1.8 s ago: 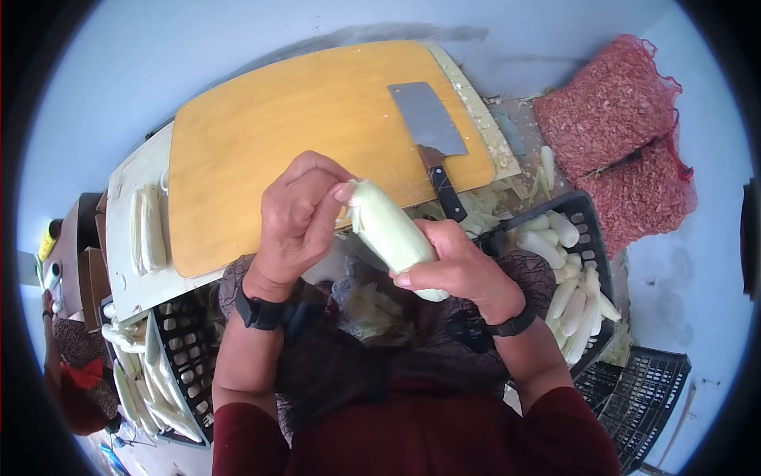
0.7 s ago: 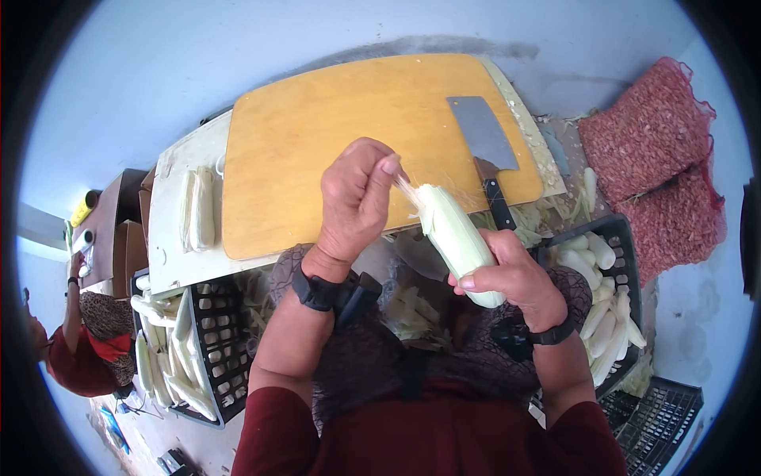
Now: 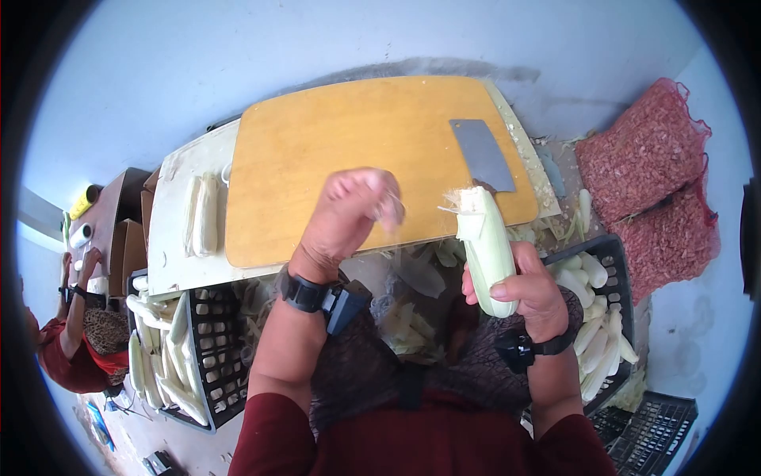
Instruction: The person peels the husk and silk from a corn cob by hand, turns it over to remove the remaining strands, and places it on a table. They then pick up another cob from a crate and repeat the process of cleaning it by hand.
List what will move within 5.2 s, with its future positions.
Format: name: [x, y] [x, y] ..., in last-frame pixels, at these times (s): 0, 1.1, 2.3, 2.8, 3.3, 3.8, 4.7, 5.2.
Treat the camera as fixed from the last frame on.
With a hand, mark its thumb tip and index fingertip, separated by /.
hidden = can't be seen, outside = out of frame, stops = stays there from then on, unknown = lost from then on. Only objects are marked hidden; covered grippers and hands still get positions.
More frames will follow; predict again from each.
pale green corn cob: [486, 252] [472, 249] [465, 251] [460, 255] [462, 260] [464, 262] [467, 264] [461, 258]
left hand: [369, 176]/[379, 207] [469, 280]/[486, 240] [480, 262]/[473, 249] [476, 263]/[472, 251] [479, 268]/[477, 257] [481, 269]/[479, 258] [483, 273]/[481, 261] [477, 265]/[473, 254]
right hand: [497, 291]/[467, 263] [480, 287]/[444, 251] [495, 215]/[485, 195] [486, 219]/[479, 203] [488, 215]/[486, 206] [495, 208]/[499, 207] [501, 203]/[505, 205] [500, 212]/[494, 182]

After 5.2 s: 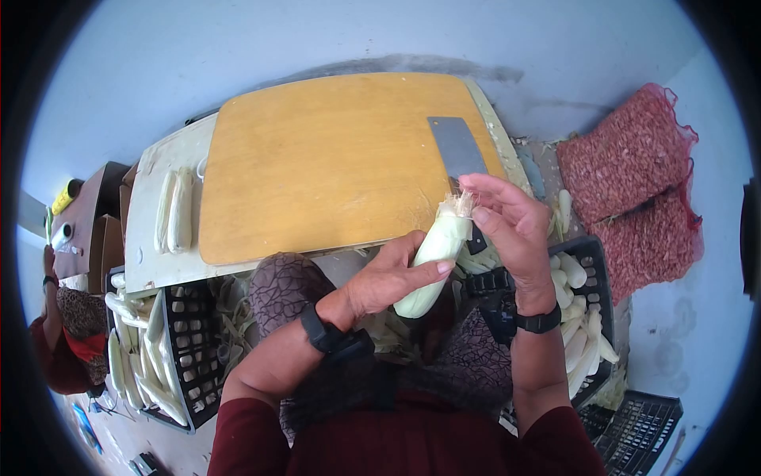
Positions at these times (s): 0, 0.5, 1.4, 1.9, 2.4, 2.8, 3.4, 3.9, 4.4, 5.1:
left hand: [451, 264]/[448, 253] [455, 270]/[451, 258] [455, 280]/[451, 258] [453, 283]/[444, 258] unknown
right hand: [475, 210]/[470, 180] [468, 214]/[467, 201] [487, 200]/[487, 205] [513, 185]/[511, 192] [491, 255]/[495, 246] [479, 225]/[486, 176] [465, 223]/[463, 212] [490, 201]/[493, 201] [507, 244]/[503, 244] [470, 228]/[472, 206]

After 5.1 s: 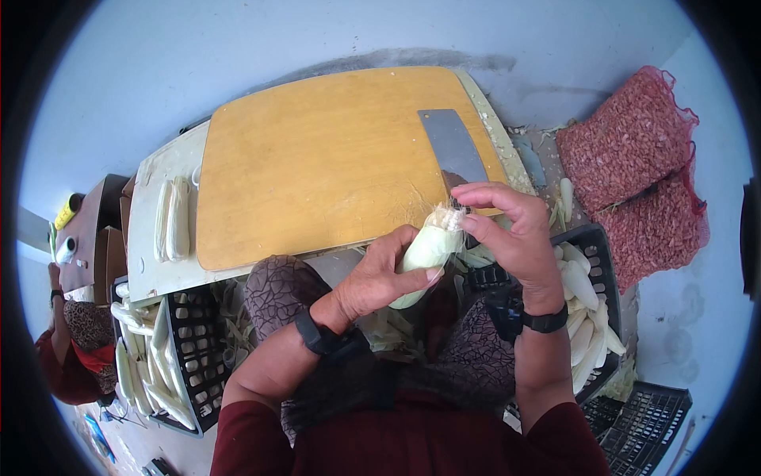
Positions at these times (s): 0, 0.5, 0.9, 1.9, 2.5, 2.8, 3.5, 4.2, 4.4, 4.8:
pale green corn cob: [426, 255] [426, 252] [430, 253] [427, 249] [425, 248] [428, 247] [431, 247] [432, 245] [430, 247] [422, 238]
left hand: [440, 275]/[437, 252] [436, 274]/[423, 250] [439, 279]/[427, 248] [440, 278]/[414, 241] stops
right hand: [461, 222]/[462, 199] [458, 220]/[470, 215] [476, 214]/[477, 217] [463, 231]/[461, 217] [457, 215]/[459, 214] [459, 211]/[461, 208] [467, 202]/[466, 205] [486, 188]/[485, 193] [530, 173]/[521, 181] [478, 247]/[482, 243]

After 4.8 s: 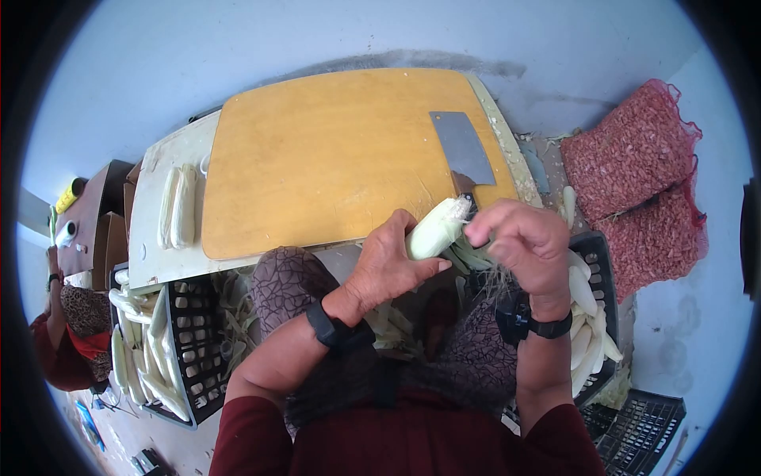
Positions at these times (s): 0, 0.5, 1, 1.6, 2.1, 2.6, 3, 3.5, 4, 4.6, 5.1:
pale green corn cob: [430, 236] [437, 243] [436, 254] [439, 256] [432, 237] [405, 223] [411, 222] [430, 224] [431, 230] stops
left hand: [442, 266]/[412, 230] [449, 275]/[421, 240] [453, 280]/[435, 248] [448, 283]/[432, 249] [449, 266]/[424, 235] [436, 231]/[415, 210] [432, 224]/[410, 208] [444, 243]/[448, 224] [447, 256]/[426, 226] [449, 263]/[430, 232] unknown
right hand: [489, 244]/[493, 240] [474, 221]/[472, 190] [477, 209]/[479, 206] [509, 194]/[511, 200] [490, 233]/[499, 215] [425, 270]/[433, 225] [409, 270]/[416, 238] [436, 268]/[433, 237] [463, 213]/[468, 186] [463, 212]/[467, 206] [463, 216]/[469, 212]

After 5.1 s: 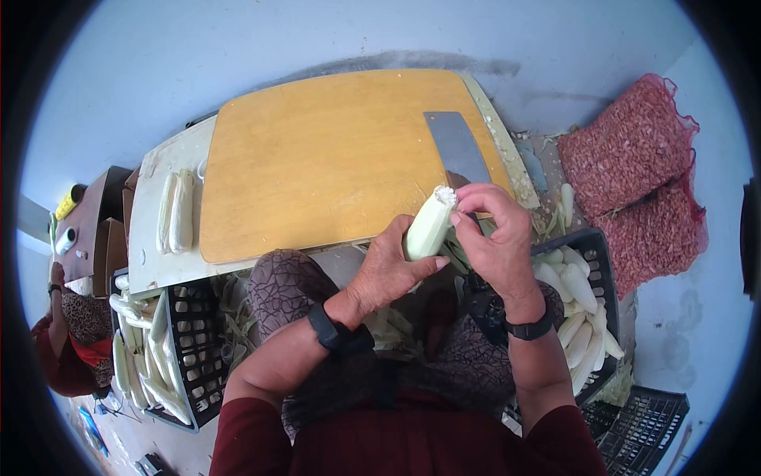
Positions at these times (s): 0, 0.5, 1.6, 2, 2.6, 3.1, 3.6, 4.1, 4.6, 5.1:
pale green corn cob: [427, 233] [429, 235] [425, 235] [427, 235] [435, 251] [430, 246] [432, 249] [435, 257] stops
right hand: [457, 215]/[462, 211] [456, 214]/[461, 206] [449, 209]/[462, 196] [445, 222]/[460, 221] [490, 204]/[491, 224] [465, 214]/[468, 198] [459, 228]/[466, 219] [471, 230]/[477, 228] [497, 214]/[499, 232] [474, 238]/[470, 198]

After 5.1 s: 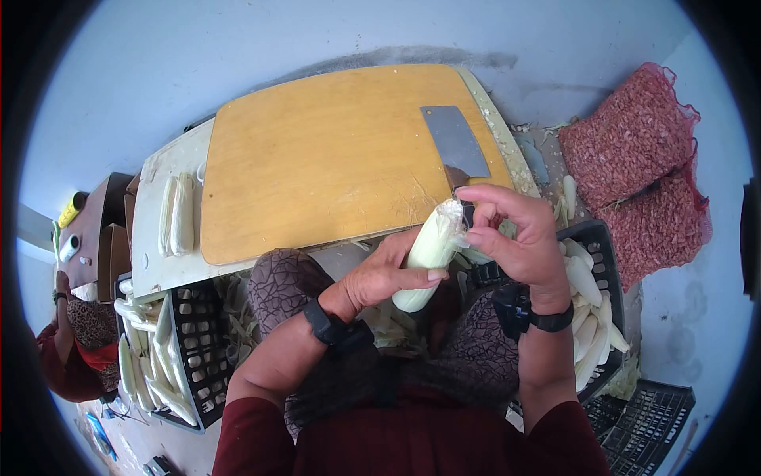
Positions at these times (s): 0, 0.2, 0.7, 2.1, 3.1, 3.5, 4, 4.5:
left hand: [444, 278]/[452, 250] [443, 278]/[452, 248] [446, 279]/[452, 251] [443, 269]/[445, 236] [442, 267]/[441, 238] [442, 276]/[445, 243] [430, 255]/[445, 221] [430, 255]/[447, 226]
right hand: [471, 232]/[465, 192] [460, 236]/[451, 202] [458, 235]/[450, 220] [550, 206]/[537, 220] [448, 235]/[464, 237] [471, 235]/[484, 255] [530, 215]/[528, 219] [454, 247]/[448, 210]

